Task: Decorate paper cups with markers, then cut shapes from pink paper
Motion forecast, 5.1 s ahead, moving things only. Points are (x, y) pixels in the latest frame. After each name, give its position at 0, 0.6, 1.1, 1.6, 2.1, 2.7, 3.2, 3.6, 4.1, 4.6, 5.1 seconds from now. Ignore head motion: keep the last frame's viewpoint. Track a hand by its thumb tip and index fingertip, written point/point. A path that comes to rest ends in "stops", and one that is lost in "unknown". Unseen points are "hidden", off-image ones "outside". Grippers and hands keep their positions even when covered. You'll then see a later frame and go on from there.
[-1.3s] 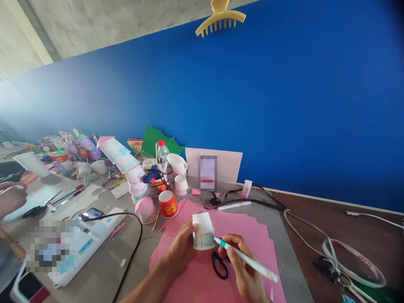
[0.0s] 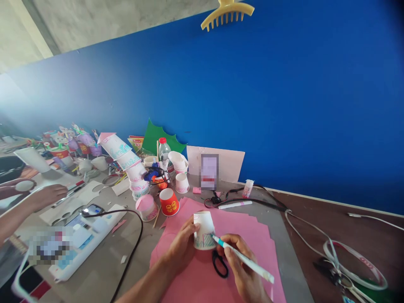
white marker with teal tip: (243, 258) (243, 258) (247, 254) (239, 261) (250, 252) (240, 264) (243, 260) (238, 266) (249, 254) (244, 261) (239, 262)
right hand: (226, 245)/(220, 245) (227, 245)/(221, 244) (230, 241)/(224, 246) (222, 248)/(216, 247) (232, 241)/(228, 242) (221, 249)/(217, 253) (225, 247)/(221, 249) (219, 251)/(215, 255) (231, 241)/(227, 244) (226, 246)/(222, 248) (221, 248)/(217, 248)

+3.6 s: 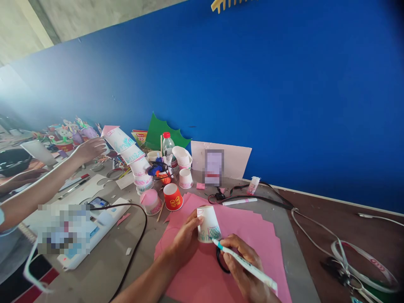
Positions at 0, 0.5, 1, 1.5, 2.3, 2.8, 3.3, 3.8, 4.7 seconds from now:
white marker with teal tip: (244, 263) (255, 251) (250, 259) (245, 259) (246, 258) (256, 254) (250, 257) (258, 252) (253, 251)
right hand: (225, 248)/(220, 251) (237, 238)/(232, 241) (231, 243)/(227, 245) (226, 244)/(222, 245) (227, 245)/(223, 246) (237, 240)/(231, 243) (232, 242)/(227, 243) (240, 238)/(234, 240) (236, 237)/(231, 237)

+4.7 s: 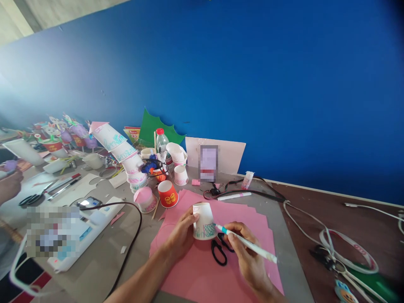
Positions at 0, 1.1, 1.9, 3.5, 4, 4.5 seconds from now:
white marker with teal tip: (246, 243) (245, 247) (248, 244) hidden (234, 229) (222, 235)
left hand: (201, 213)/(208, 206) (199, 210)/(204, 214) (200, 210)/(208, 208) (200, 211)/(205, 209) (199, 210)/(204, 209) (202, 214)/(208, 205)

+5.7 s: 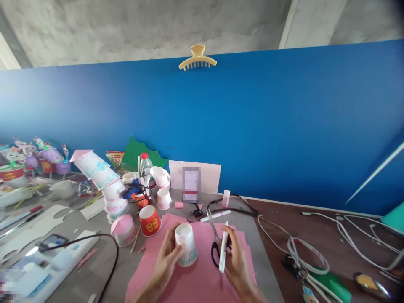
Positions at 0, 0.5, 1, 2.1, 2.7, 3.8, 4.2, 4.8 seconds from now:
white paper cup with teal pattern: (186, 245) (191, 247) (191, 246) (191, 246) (191, 245) (183, 237) (182, 220) (184, 223)
white marker with teal tip: hidden (220, 249) (220, 245) (231, 240) (223, 240) (223, 244) (211, 255) (214, 253)
black-handled scissors: hidden (213, 249) (213, 247) (213, 247) (213, 247) (213, 247) (206, 237) (209, 233)
left hand: (183, 240)/(182, 222) (187, 248)/(185, 226) (170, 236)/(175, 231) (226, 254)/(233, 265) (196, 252)/(200, 249) (185, 244)/(182, 220) (184, 226)/(179, 203) (153, 273)/(153, 264)

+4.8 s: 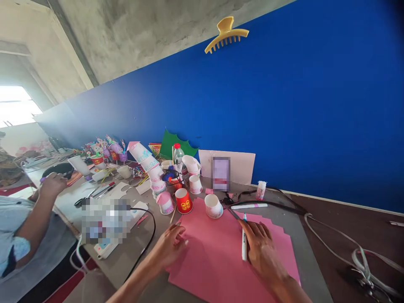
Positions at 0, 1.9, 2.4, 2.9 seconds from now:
white paper cup with teal pattern: (213, 206) (216, 205) (247, 202) (282, 211)
white marker with teal tip: (244, 238) (218, 205) (253, 197) (287, 205)
black-handled scissors: (239, 220) hidden (244, 229) (244, 229)
left hand: (187, 240)/(187, 234) (190, 257)/(196, 248) (194, 235)/(203, 234) (196, 242)/(204, 233)
right hand: (252, 238)/(236, 219) (215, 208)/(212, 192) (244, 197)/(244, 186) (279, 204)/(282, 197)

